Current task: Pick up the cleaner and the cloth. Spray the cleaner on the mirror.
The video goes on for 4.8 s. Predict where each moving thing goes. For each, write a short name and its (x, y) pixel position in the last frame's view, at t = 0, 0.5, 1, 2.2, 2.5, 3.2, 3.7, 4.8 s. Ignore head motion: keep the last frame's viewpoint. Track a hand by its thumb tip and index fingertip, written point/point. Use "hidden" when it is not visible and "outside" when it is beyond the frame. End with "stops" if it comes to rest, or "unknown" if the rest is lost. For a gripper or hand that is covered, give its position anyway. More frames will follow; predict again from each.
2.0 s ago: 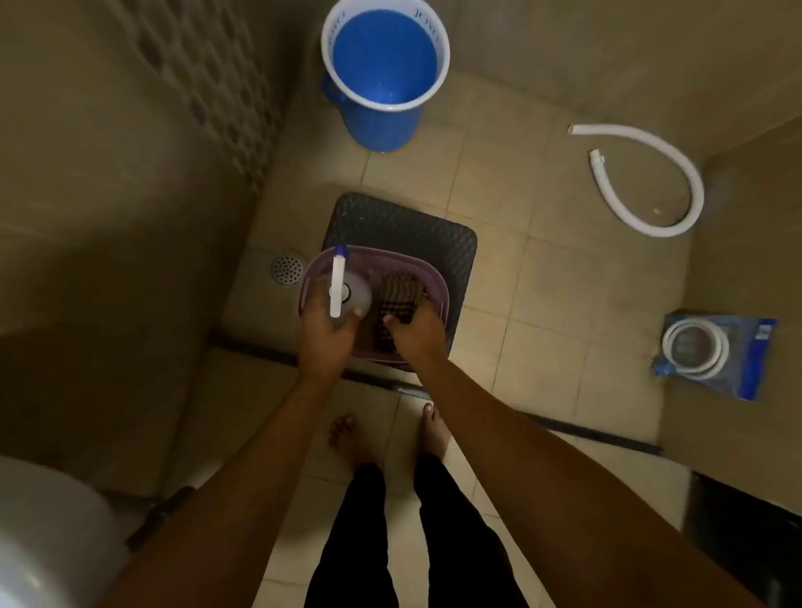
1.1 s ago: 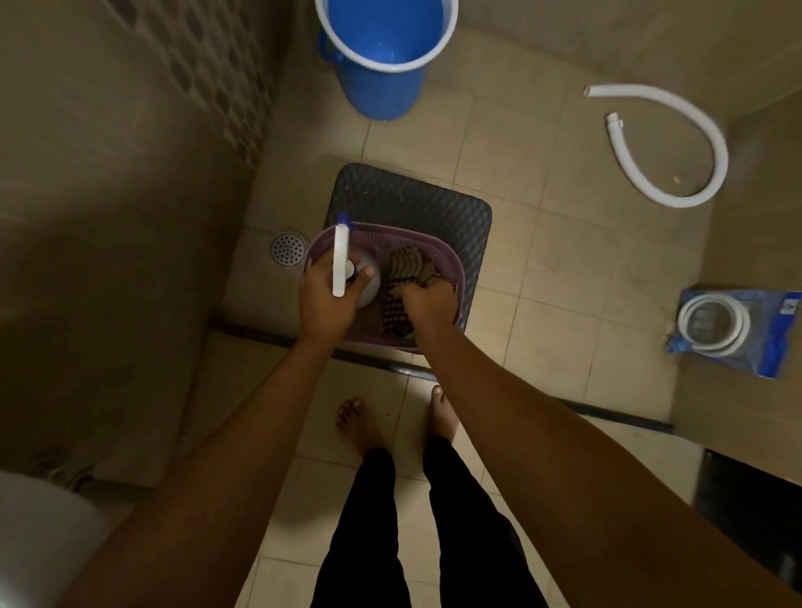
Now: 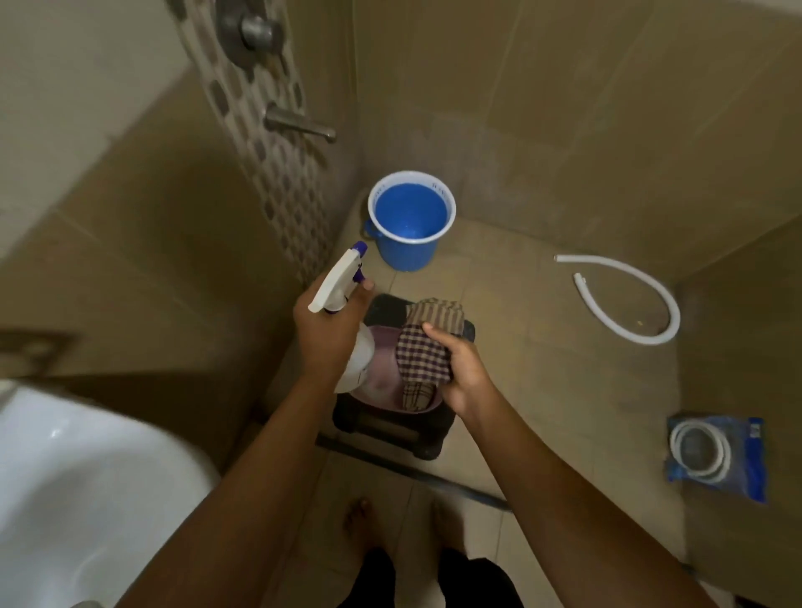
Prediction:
white spray bottle with blue nozzle: (346, 326) (307, 337) outside hidden hidden hidden hidden hidden
brown checkered cloth: (427, 342) (417, 273) (204, 298) hidden hidden hidden hidden hidden
left hand: (369, 285)/(349, 274) (300, 248)/(299, 240) outside unknown
right hand: (421, 330)/(414, 329) (413, 259)/(379, 262) (221, 209)/(137, 276) unknown

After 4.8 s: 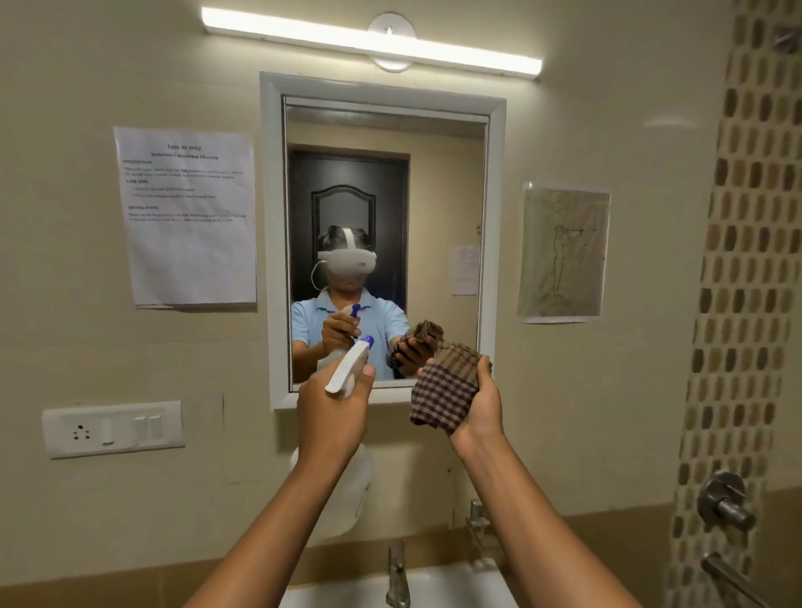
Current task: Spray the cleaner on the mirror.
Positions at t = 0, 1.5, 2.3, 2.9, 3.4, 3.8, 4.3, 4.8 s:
white spray bottle with blue nozzle: (336, 449) (348, 260) (433, 299) (301, 354) (367, 375) (448, 388) (400, 422) (319, 477)
brown checkered cloth: (445, 387) (504, 256) (529, 266) (490, 282) (509, 301) (532, 307) (517, 325) (487, 340)
left hand: (367, 361)/(362, 355) (365, 176)/(354, 182) (456, 219)/(444, 215) (308, 270)/(308, 273) (380, 296)/(375, 297) (471, 308)/(461, 305) (411, 345)/(408, 347) (328, 384)/(326, 386)
right hand: (482, 357)/(439, 361) (541, 220)/(498, 236) (563, 230)/(524, 244) (522, 246)/(483, 262) (537, 267)/(503, 283) (562, 272)/(529, 290) (544, 290)/(512, 306) (515, 301)/(478, 320)

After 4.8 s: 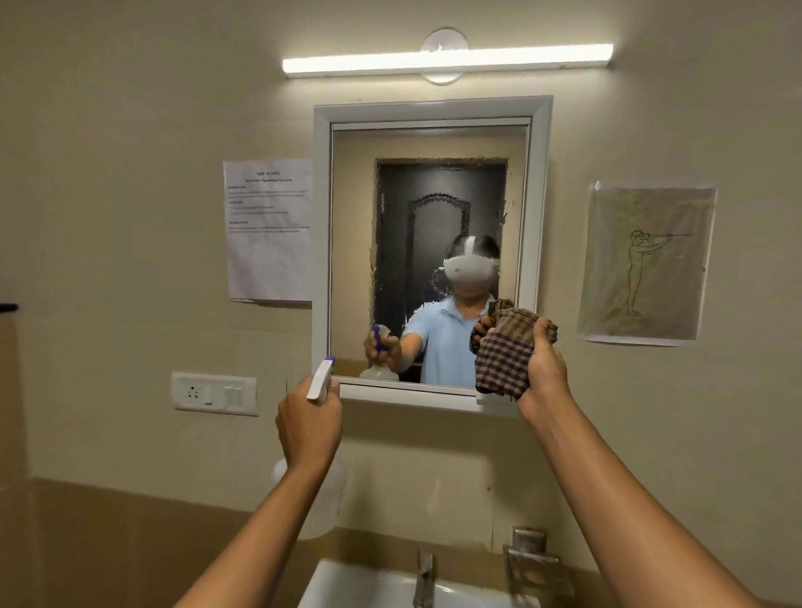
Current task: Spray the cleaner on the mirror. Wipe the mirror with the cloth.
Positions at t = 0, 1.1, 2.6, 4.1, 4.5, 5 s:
white spray bottle with blue nozzle: (312, 458) (436, 499) outside outside outside outside
brown checkered cloth: (509, 353) (581, 394) outside outside outside outside
left hand: (332, 377)/(333, 379) (466, 419)/(468, 412) outside outside outside outside
right hand: (538, 314)/(505, 332) (616, 357)/(586, 370) outside outside outside outside

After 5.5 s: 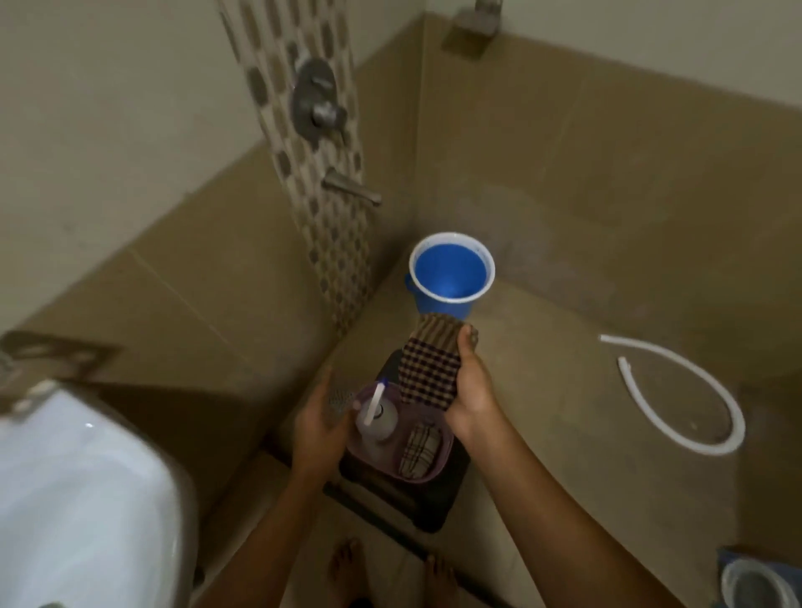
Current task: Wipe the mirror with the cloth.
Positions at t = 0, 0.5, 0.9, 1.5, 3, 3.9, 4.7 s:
brown checkered cloth: (432, 361) (272, 324) outside hidden hidden hidden hidden
left hand: (357, 405)/(330, 370) (129, 397)/(49, 347) unknown
right hand: (460, 325)/(430, 335) (286, 252)/(259, 295) outside unknown

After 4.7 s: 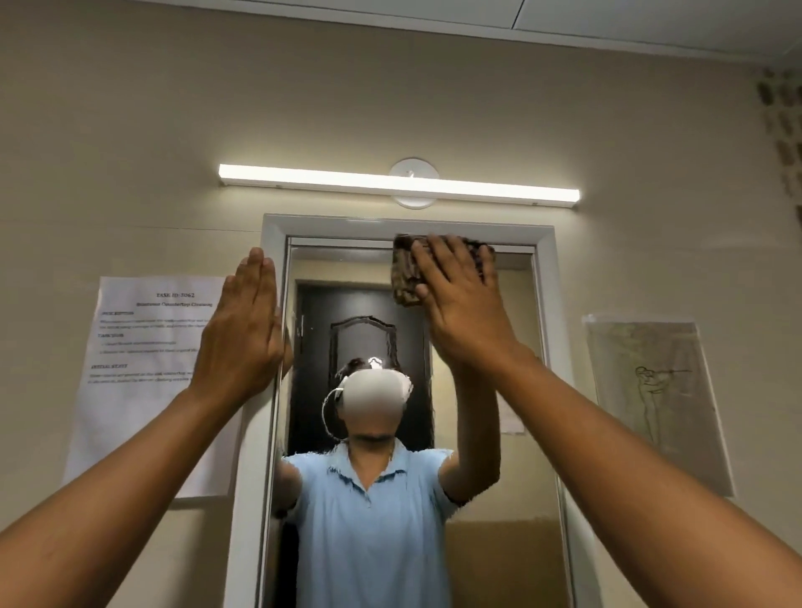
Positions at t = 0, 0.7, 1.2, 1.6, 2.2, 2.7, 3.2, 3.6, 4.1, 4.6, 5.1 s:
brown checkered cloth: (439, 268) (516, 431) (486, 272) (453, 381) (400, 268) (332, 447) (329, 272) (317, 455) (321, 536) (384, 482) (503, 463)
left hand: (278, 313)/(267, 257) (277, 342)/(269, 285) (276, 344)/(270, 285) (273, 345)/(270, 285) (274, 353)/(269, 288) (265, 352)/(266, 296) (261, 353)/(263, 297) (258, 424)/(259, 362) (265, 474)/(260, 402) (257, 515)/(258, 438) (262, 515)/(258, 443)
right hand: (424, 283)/(423, 241) (497, 459)/(496, 406) (460, 289)/(472, 243) (429, 407)/(429, 352) (376, 286)/(380, 246) (333, 486)/(299, 423) (308, 298)/(304, 243) (308, 492)/(287, 429) (333, 566)/(292, 512) (385, 517)/(358, 462) (486, 496)/(485, 440)

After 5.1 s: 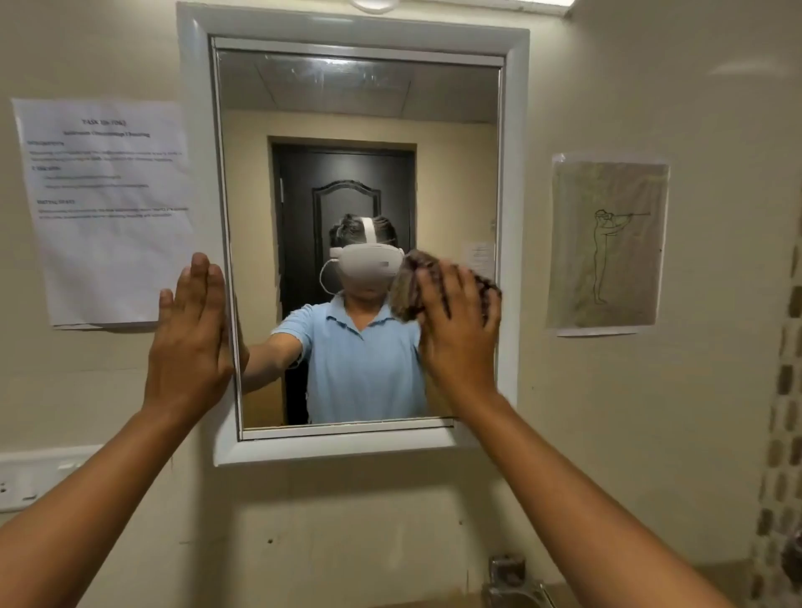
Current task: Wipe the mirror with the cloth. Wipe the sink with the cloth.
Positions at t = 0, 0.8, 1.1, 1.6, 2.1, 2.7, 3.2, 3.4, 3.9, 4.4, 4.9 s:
brown checkered cloth: (447, 288) (426, 363) (468, 361) (282, 303) (295, 394) (486, 366) (309, 394) (261, 432) (426, 475) outside outside
left hand: (228, 325)/(214, 266) (225, 320)/(212, 265) (222, 320)/(212, 266) (219, 335)/(212, 281) (215, 398)/(215, 336) (215, 400)/(215, 340) (212, 404)/(215, 343) (215, 423)/(216, 360) (258, 461)/(246, 402) outside outside
right hand: (431, 316)/(431, 268) (414, 388)/(439, 354) (447, 355)/(490, 328) (267, 333)/(278, 293) (308, 419)/(299, 393) (484, 395)/(494, 367) (306, 431)/(304, 379) (271, 473)/(247, 420) (422, 490)/(426, 443) outside outside

